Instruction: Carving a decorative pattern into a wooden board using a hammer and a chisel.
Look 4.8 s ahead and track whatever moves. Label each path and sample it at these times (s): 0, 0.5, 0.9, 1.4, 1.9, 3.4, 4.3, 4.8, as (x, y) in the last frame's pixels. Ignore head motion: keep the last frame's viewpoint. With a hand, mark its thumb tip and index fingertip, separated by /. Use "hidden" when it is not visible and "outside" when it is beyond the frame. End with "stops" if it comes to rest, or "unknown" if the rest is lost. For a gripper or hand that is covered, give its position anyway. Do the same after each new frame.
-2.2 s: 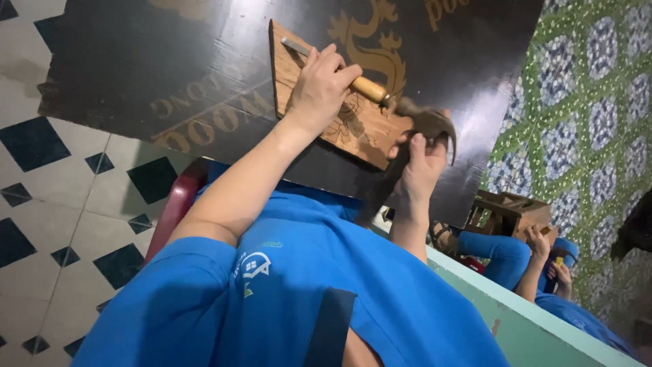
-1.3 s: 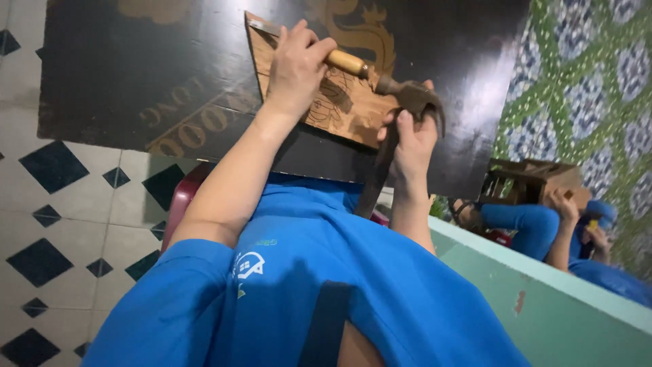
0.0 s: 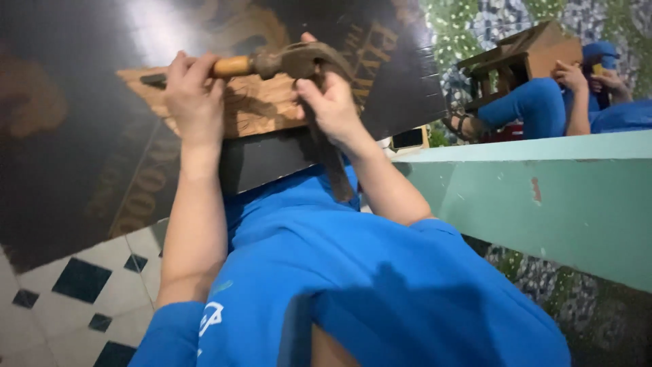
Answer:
wooden-handled chisel: (204, 71) (206, 68) (203, 64) (188, 67) (196, 69) (203, 73) (203, 67) (215, 65)
claw hammer: (315, 100) (322, 89) (312, 92) (302, 94) (306, 94) (307, 95) (307, 93) (334, 89)
left hand: (217, 78)/(219, 60) (220, 71)/(216, 54) (215, 69)/(212, 52) (200, 69)/(196, 55) (208, 74)/(203, 55) (216, 74)/(210, 58) (215, 70)/(210, 55) (229, 62)/(221, 54)
right hand: (299, 80)/(311, 37) (317, 56)/(334, 21) (308, 64)/(326, 27) (294, 70)/(308, 30) (294, 75)/(309, 27) (298, 72)/(315, 29) (295, 71)/(306, 30) (329, 65)/(342, 29)

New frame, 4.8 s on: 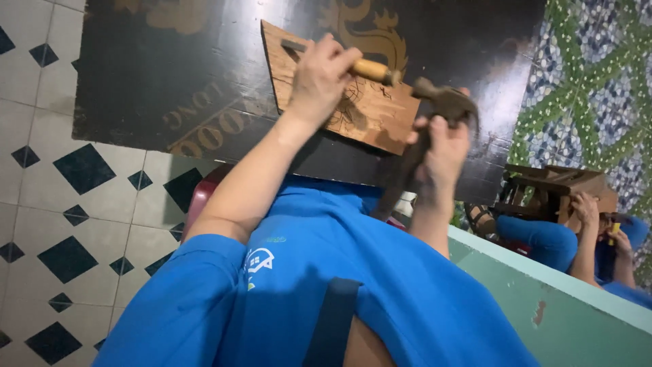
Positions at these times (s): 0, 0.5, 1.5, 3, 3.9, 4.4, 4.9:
wooden-handled chisel: (344, 62) (336, 51) (334, 55) (324, 48) (349, 77) (352, 73) (346, 64)
claw hammer: (426, 137) (411, 124) (422, 128) (404, 125) (415, 140) (420, 143) (417, 136)
left hand: (355, 66)/(357, 57) (347, 58)/(349, 43) (340, 56)/(343, 48) (327, 48)/(334, 44) (354, 75)/(365, 71) (360, 69)/(364, 69) (353, 66)/(357, 59)
right hand: (437, 116)/(462, 94) (422, 103)/(450, 77) (435, 103)/(464, 76) (414, 99)/(448, 74) (423, 119)/(428, 109) (432, 122)/(432, 124) (431, 112)/(432, 109)

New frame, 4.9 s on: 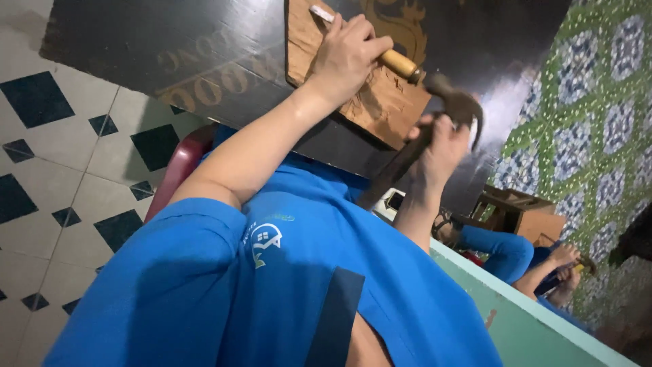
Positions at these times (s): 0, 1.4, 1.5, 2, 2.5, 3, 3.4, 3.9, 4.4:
wooden-handled chisel: (371, 46) (353, 49) (354, 42) (372, 68) (359, 60) (361, 64) (354, 61) (357, 55) (363, 67)
claw hammer: (426, 137) (422, 141) (422, 141) (438, 157) (429, 146) (439, 153) (423, 140) (428, 139) (442, 153)
left hand: (377, 50)/(385, 44) (365, 58)/(372, 51) (364, 41)/(375, 40) (393, 74)/(383, 64) (388, 65)/(367, 63) (359, 63)/(360, 70) (368, 52)/(363, 66) (355, 48)/(358, 58) (372, 63)/(370, 72)
right hand: (445, 115)/(446, 113) (427, 119)/(460, 94) (435, 120)/(466, 99) (453, 140)/(487, 124) (443, 129)/(453, 119) (459, 131)/(479, 114) (432, 120)/(455, 97) (440, 118)/(476, 100) (454, 134)/(488, 114)

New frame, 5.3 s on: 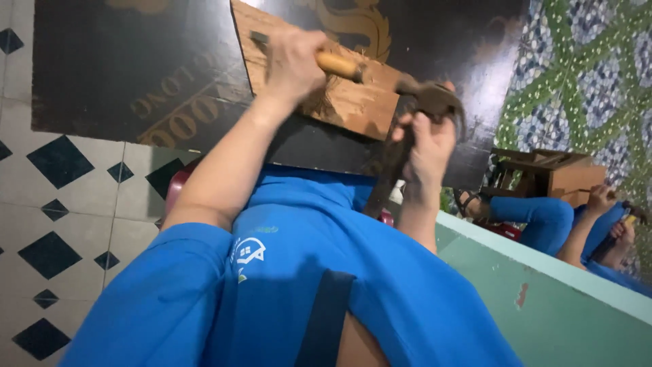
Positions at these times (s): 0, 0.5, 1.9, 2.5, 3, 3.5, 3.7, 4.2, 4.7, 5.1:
wooden-handled chisel: (311, 56) (313, 50) (312, 61) (302, 55) (292, 52) (310, 61) (305, 54) (297, 52) (316, 72) (309, 70)
claw hammer: (412, 136) (402, 117) (390, 140) (379, 137) (376, 132) (384, 138) (383, 132) (381, 131) (385, 148) (384, 155)
left hand: (311, 56)/(312, 62) (315, 53)/(321, 52) (320, 68)/(324, 66) (307, 58)/(314, 64) (302, 58)/(310, 53) (319, 65)/(311, 71) (316, 60)/(315, 63) (310, 57)/(303, 57) (332, 72)/(331, 74) (318, 75)/(309, 77)
right hand: (419, 113)/(447, 88) (409, 94)/(447, 68) (388, 116)/(390, 117) (369, 114)/(367, 137) (362, 109)/(363, 135) (377, 114)/(375, 129) (373, 109)/(373, 122) (374, 106)/(382, 96) (379, 125)/(378, 135) (382, 133)/(378, 142)

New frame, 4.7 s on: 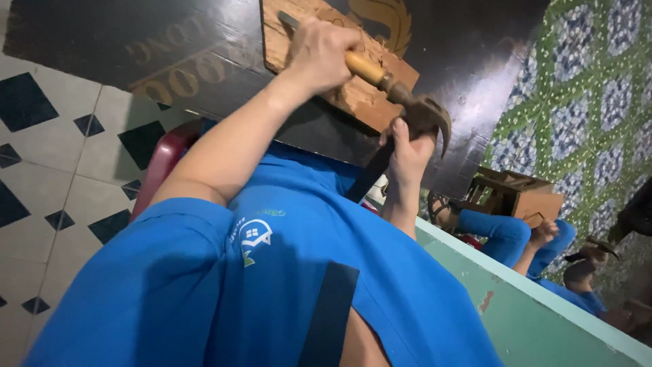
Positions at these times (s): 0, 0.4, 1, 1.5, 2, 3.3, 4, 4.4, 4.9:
wooden-handled chisel: (338, 52) (332, 48) (344, 62) (333, 49) (331, 42) (338, 37) (331, 27) (322, 21) (351, 46)
claw hammer: (399, 142) (402, 147) (410, 144) (399, 138) (397, 142) (402, 136) (390, 132) (397, 122) (425, 135)
left hand: (354, 56)/(353, 57) (340, 55)/(332, 55) (349, 66)/(351, 73) (335, 51)/(337, 59) (339, 49)/(339, 51) (349, 41)/(348, 43) (344, 36)/(340, 35) (334, 30)/(331, 26) (356, 52)/(355, 55)
right hand: (398, 117)/(394, 127) (406, 125)/(397, 134) (413, 121)/(406, 134) (394, 114)/(387, 135) (390, 122)/(387, 152) (403, 106)/(396, 132) (385, 105)/(379, 136) (394, 95)/(391, 92) (436, 109)/(435, 116)

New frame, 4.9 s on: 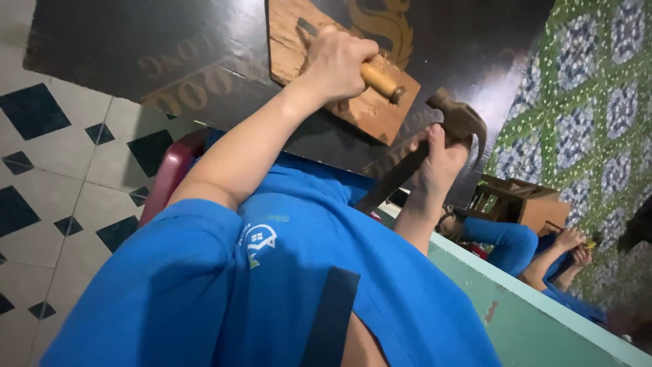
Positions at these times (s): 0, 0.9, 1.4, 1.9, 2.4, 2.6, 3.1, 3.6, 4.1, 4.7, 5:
wooden-handled chisel: (354, 61) (340, 45) (336, 32) (345, 60) (340, 46) (337, 44) (359, 66) (351, 64) (353, 79) (345, 66) (337, 62)
claw hammer: (426, 147) (410, 140) (402, 132) (431, 155) (407, 132) (406, 138) (415, 157) (416, 150) (429, 164) (420, 162) (411, 152)
left hand: (359, 66)/(357, 69) (348, 56)/(354, 54) (349, 47)/(352, 41) (350, 69)/(355, 70) (344, 52)/(349, 55) (344, 51)/(349, 52) (363, 76)/(366, 74) (356, 74)/(356, 73) (361, 88)/(372, 87) (349, 77)/(356, 79) (341, 81)/(348, 78)
right hand: (436, 122)/(435, 128) (411, 114)/(405, 128) (402, 103)/(400, 117) (444, 132)/(441, 126) (411, 104)/(403, 115) (409, 111)/(401, 129) (413, 138)/(406, 153) (429, 128)/(420, 139) (434, 143)/(425, 153) (421, 137)/(411, 158) (412, 127)/(406, 149)

